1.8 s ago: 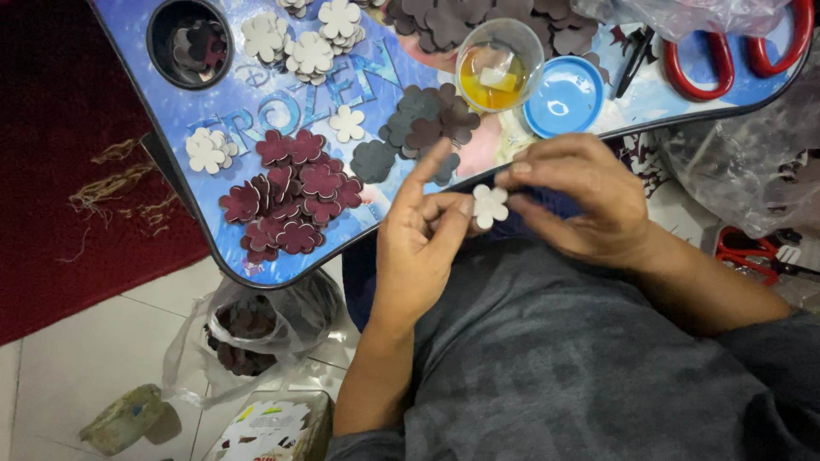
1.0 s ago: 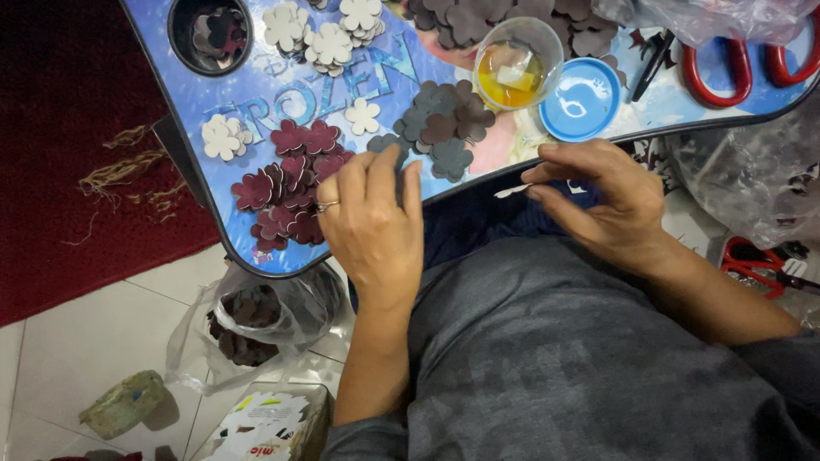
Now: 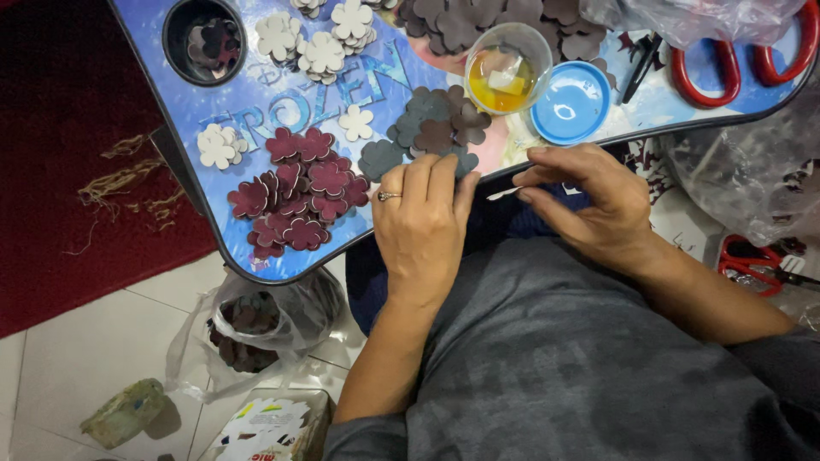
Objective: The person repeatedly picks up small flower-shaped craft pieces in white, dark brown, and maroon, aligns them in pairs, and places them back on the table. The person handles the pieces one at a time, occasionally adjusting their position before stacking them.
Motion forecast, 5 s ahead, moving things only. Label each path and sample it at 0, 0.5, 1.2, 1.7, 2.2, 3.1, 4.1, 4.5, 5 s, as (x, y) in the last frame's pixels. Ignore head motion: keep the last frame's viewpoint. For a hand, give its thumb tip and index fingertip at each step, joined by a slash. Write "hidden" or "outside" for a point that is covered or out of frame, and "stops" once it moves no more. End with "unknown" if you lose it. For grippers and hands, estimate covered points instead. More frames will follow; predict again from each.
maroon flower cutout with white back: (505, 193) (505, 193) (513, 207) (515, 204) (514, 214) (507, 217) (499, 205) stops
dark brown flower cutout: hidden hidden (482, 178) (497, 198) (503, 208) hidden hidden hidden hidden
left hand: (473, 176)/(451, 157) (428, 160)/(424, 157) (469, 183)/(474, 169) (473, 196)/(499, 179) (470, 196)/(507, 191) (487, 204)/(508, 188) (497, 213)/(474, 161) (493, 211)/(469, 159) (467, 199)/(449, 153)
right hand: (526, 190)/(535, 150) (528, 190)/(538, 148) (541, 204)/(548, 144) (541, 201)/(542, 129) (532, 206)/(524, 130) (524, 204)/(515, 131) (525, 208)/(518, 138) (524, 211)/(512, 140) (520, 216)/(506, 149)

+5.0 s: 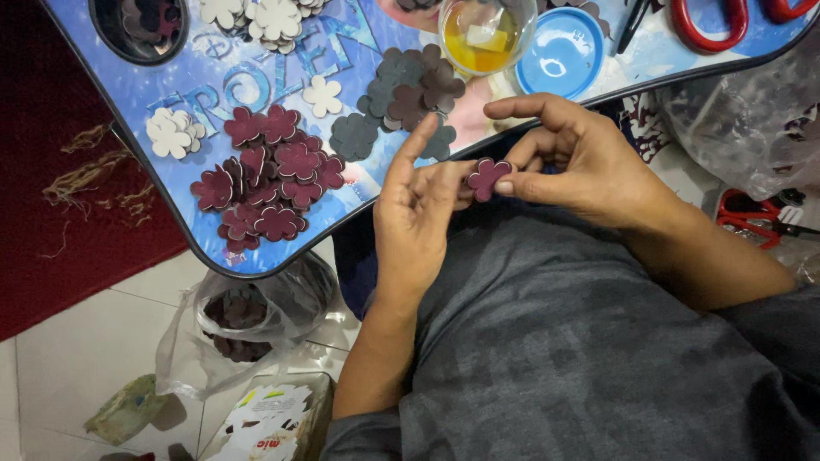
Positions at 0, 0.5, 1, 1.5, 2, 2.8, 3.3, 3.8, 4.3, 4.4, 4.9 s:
maroon flower cutout with white back: (488, 178) (489, 177) (492, 175) (449, 169) (269, 182) stops
maroon flower cutout with white back: (323, 96) (323, 96) (323, 96) (323, 96) (323, 96) (324, 85) (350, 84) (386, 119) (423, 136) (429, 137) (440, 140)
left hand: (450, 172)/(430, 122) (480, 186)/(435, 117) (485, 187)/(443, 117) (442, 178)/(397, 111) (238, 182)/(152, 159) (326, 86)/(300, 66) (343, 92)/(332, 84) (376, 123)/(363, 97) (410, 145)/(387, 102) (415, 149)/(390, 101) (425, 152)/(389, 95)
right hand: (509, 187)/(491, 114) (503, 188)/(488, 110) (511, 185)/(499, 101) (511, 178)/(502, 91) (505, 172)/(496, 90) (486, 94)/(503, 30) (456, 90)/(470, 27) (458, 86)/(476, 39) (474, 118)/(512, 55) (474, 119)/(512, 56) (500, 165)/(496, 132)

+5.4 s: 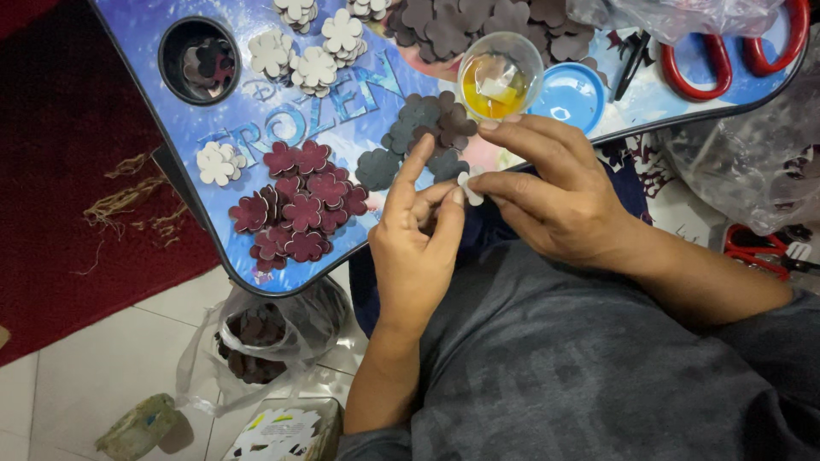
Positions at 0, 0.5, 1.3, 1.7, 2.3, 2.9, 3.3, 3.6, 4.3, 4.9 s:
maroon flower cutout with white back: (470, 188) (470, 194) (486, 235) (496, 213) (521, 195) (509, 217) (499, 216) (499, 208) (493, 207) (485, 206)
dark brown flower cutout: (446, 164) (446, 164) (446, 164) (446, 164) (465, 201) (486, 213) (491, 202) (490, 204) hidden hidden
left hand: (457, 195)/(426, 141) (453, 197)/(416, 137) (470, 226)/(463, 210) (438, 197)/(430, 182) (444, 199)/(448, 183) (464, 211)/(474, 179) (467, 204)/(482, 182) (463, 205)/(488, 180) (501, 224)/(485, 180) (484, 210)/(473, 178)
right hand: (495, 193)/(478, 181) (502, 198)/(479, 187) (505, 233)/(508, 194) (517, 213)/(524, 174) (547, 191)/(556, 134) (531, 213)/(523, 144) (521, 211)/(523, 132) (519, 205)/(523, 123) (512, 205)/(518, 126) (514, 208)/(517, 130)

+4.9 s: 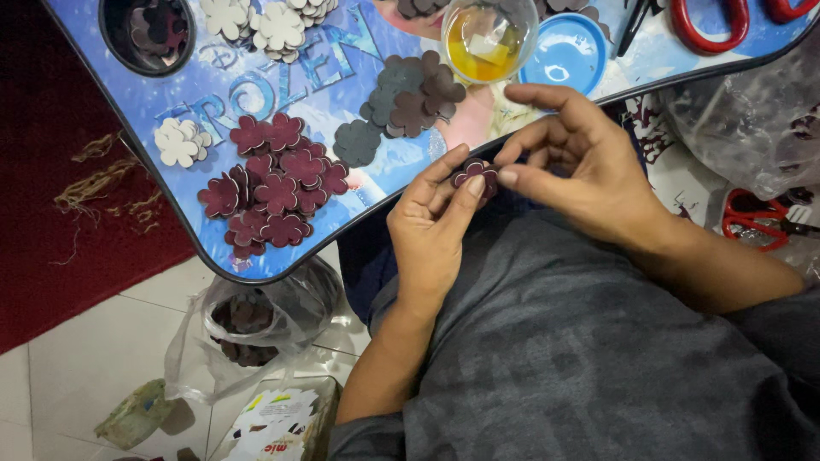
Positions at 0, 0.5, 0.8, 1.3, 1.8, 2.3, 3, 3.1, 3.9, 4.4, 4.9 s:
left hand: (475, 182)/(464, 148) (448, 177)/(458, 149) (484, 190)/(464, 149) (481, 193)/(459, 150) (477, 193)/(462, 152) (432, 176)/(467, 180) (470, 181)/(466, 168) (473, 183)/(468, 170) (481, 189)/(469, 158) (221, 199)/(168, 188) (272, 136)/(224, 109)
right hand: (507, 180)/(509, 93) (502, 176)/(499, 100) (505, 173)/(505, 97) (502, 178)/(503, 99) (503, 178)/(503, 97) (500, 184)/(504, 99) (494, 207)/(490, 112) (495, 200)/(488, 113) (510, 197)/(501, 91) (505, 194)/(497, 86) (504, 196)/(495, 97)

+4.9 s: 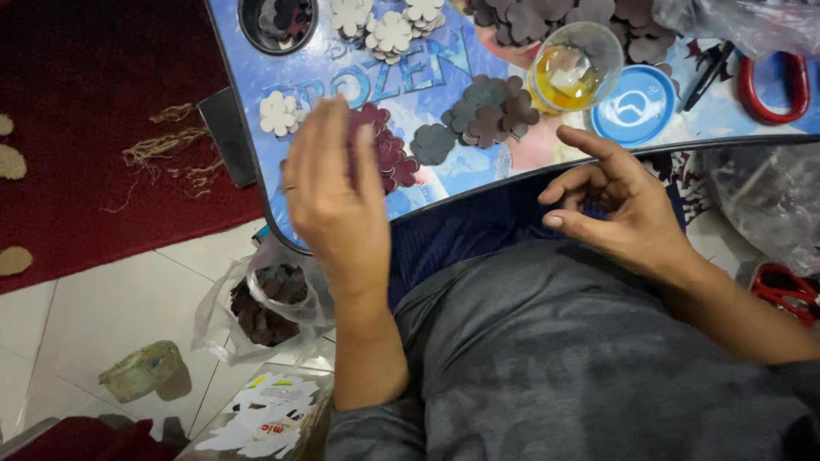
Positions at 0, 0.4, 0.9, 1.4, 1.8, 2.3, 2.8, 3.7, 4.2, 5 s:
small stack of white flower cutouts: (281, 113) (281, 113) (279, 108) (288, 122) (341, 91) (448, 80) (443, 86) stops
maroon flower cutout with white back: hidden hidden hidden hidden hidden hidden hidden hidden (501, 162) (524, 190)
left hand: (366, 129)/(337, 98) (403, 117)/(394, 100) (284, 101)/(256, 86) (307, 123)/(271, 108) (365, 96)/(327, 77) (447, 88)/(435, 44) (457, 84)/(441, 53) (482, 164)/(472, 122) (505, 181)/(492, 137) (512, 201)/(500, 137)
right hand: (552, 224)/(560, 134) (558, 212)/(562, 146) (557, 209)/(559, 146) (551, 209)/(552, 147) (546, 209)/(547, 147) (569, 148)/(593, 106) (526, 137)/(559, 82) (541, 152)/(581, 112) (579, 219)/(586, 184) (565, 203)/(546, 186)

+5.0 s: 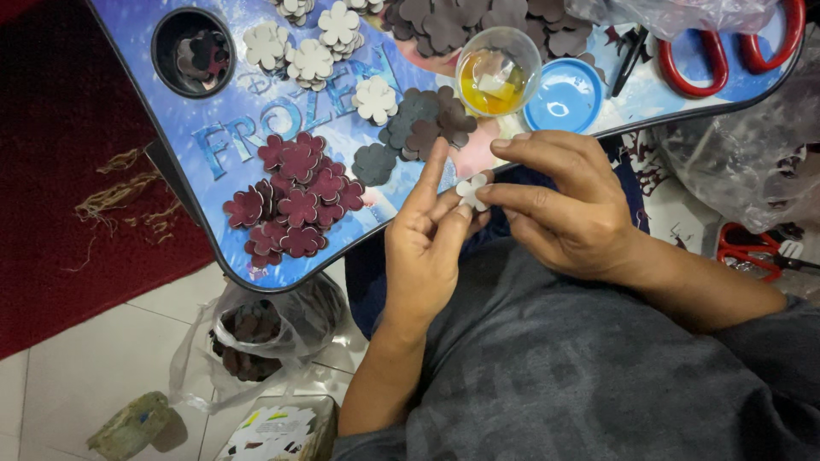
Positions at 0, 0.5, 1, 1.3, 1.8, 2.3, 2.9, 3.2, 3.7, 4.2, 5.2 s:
maroon flower cutout with white back: (473, 192) (473, 195) (468, 193) (470, 194) (485, 211) (507, 184) (500, 188) (498, 191) (513, 205) (504, 204) (500, 212)
dark brown flower cutout: (424, 137) (424, 137) (424, 137) (424, 137) (424, 137) (424, 137) (424, 137) (426, 138) (430, 174) (477, 198) (492, 209)
left hand: (462, 205)/(441, 142) (454, 207)/(433, 147) (447, 204)/(425, 147) (447, 201)/(424, 144) (463, 211)/(434, 147) (383, 163)/(375, 150) (409, 154)/(393, 139) (428, 149)/(415, 132) (429, 181)/(429, 156) (441, 191)/(472, 169) (453, 202)/(477, 176)
right hand: (513, 201)/(489, 189) (504, 206)/(487, 192) (501, 203)/(475, 190) (508, 201)/(485, 183) (499, 199)/(504, 169) (530, 183)/(543, 146) (522, 186)/(531, 156) (522, 189)/(531, 157) (540, 203)/(536, 147) (530, 203)/(523, 139) (517, 211)/(509, 143)

